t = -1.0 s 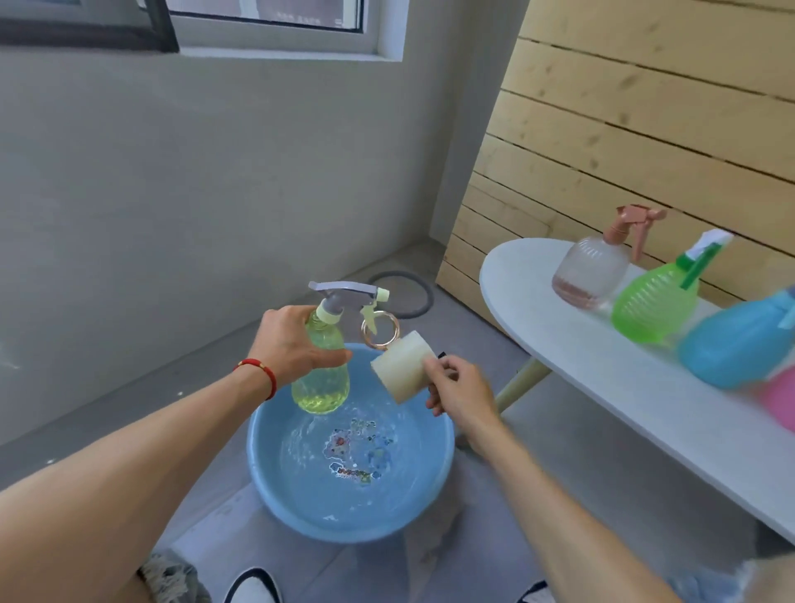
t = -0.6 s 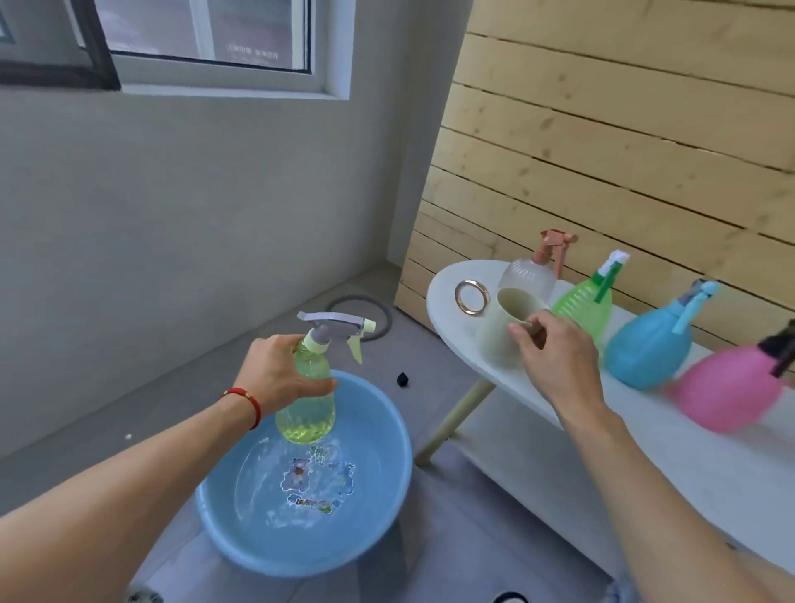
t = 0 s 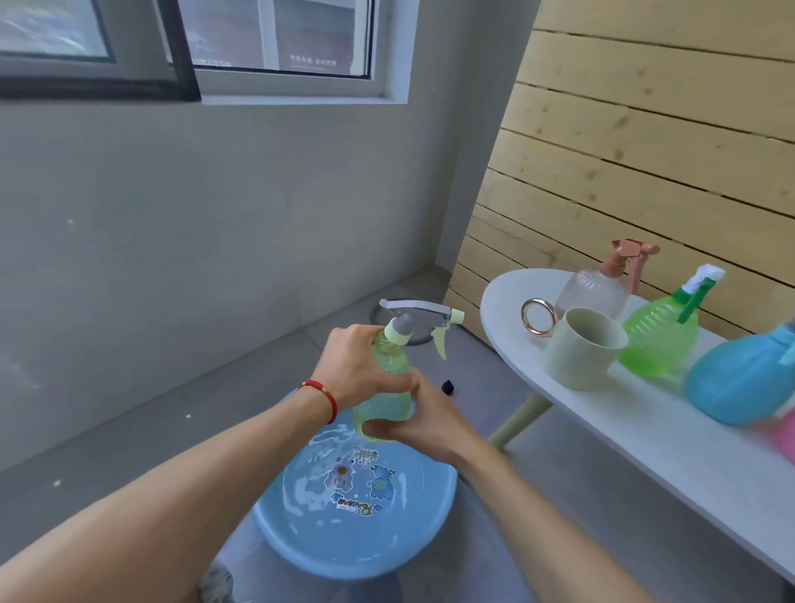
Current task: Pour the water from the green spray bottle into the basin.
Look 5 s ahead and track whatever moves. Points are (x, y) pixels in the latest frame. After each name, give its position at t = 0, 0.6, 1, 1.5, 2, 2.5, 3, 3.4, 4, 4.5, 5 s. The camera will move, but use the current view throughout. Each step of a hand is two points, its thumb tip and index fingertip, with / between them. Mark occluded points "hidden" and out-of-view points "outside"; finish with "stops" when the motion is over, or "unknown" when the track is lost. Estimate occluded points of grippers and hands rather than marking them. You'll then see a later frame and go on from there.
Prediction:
pale green translucent spray bottle: (386, 385) (362, 351) (355, 355) (353, 352) (350, 349) (354, 348) (358, 351) (357, 351) (365, 350) (360, 361) (468, 348)
left hand: (414, 375)/(384, 366) (393, 363)/(376, 340) (389, 366)/(372, 338) (385, 363)/(365, 334) (380, 363)/(359, 327) (379, 364)/(360, 336) (382, 364)/(358, 324) (385, 361)/(362, 324) (391, 372)/(367, 333) (386, 364)/(366, 341) (509, 362)/(488, 325)
right hand: (370, 432)/(382, 390) (345, 394)/(360, 355) (368, 299)/(376, 266) (369, 312)/(365, 300) (376, 320)/(361, 305) (378, 326)/(378, 305) (358, 314)/(400, 314) (359, 317)/(394, 307) (371, 327)/(392, 331) (410, 253)/(400, 312) (511, 402)/(500, 391)

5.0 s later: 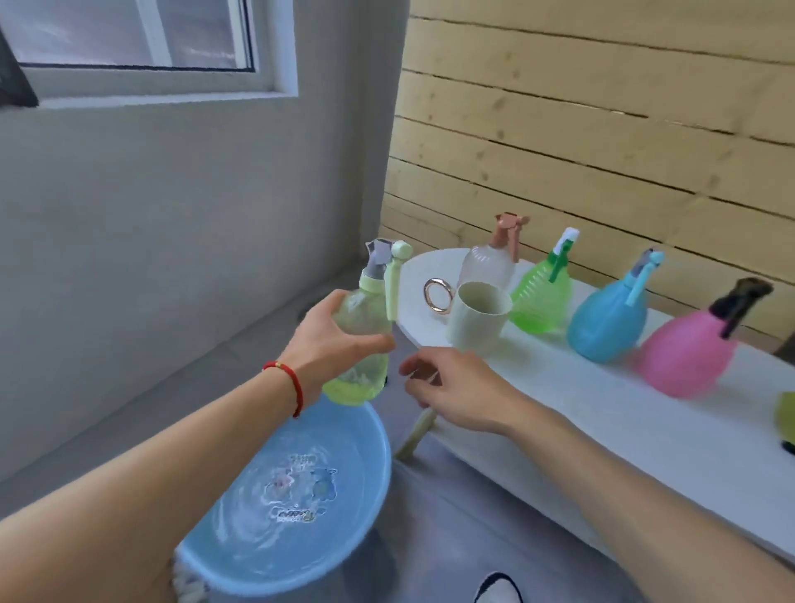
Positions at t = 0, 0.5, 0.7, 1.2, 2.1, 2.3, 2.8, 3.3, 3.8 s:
pale green translucent spray bottle: (361, 337) (732, 380) outside outside (788, 374) stops
cream mug with gold ring handle: (478, 315) (478, 315) (478, 315) (478, 315) (478, 315) (478, 315) (478, 315) (474, 316) (401, 255)
yellow cloth with black trim: (786, 419) (786, 419) (786, 419) outside (751, 500) (636, 437) (558, 390) (537, 380) (414, 320)
left hand: (398, 344)/(377, 311) outside/(765, 361) outside outside/(792, 329) (712, 483)/(752, 447) (535, 400)/(573, 383) (433, 285)/(454, 277) (434, 290)/(442, 290) (357, 236)/(364, 235)
right hand: (408, 381)/(400, 372) outside outside outside (743, 463)/(743, 444) (627, 402)/(629, 384) (543, 371)/(562, 351) (511, 364)/(531, 338) (392, 317)/(401, 306)

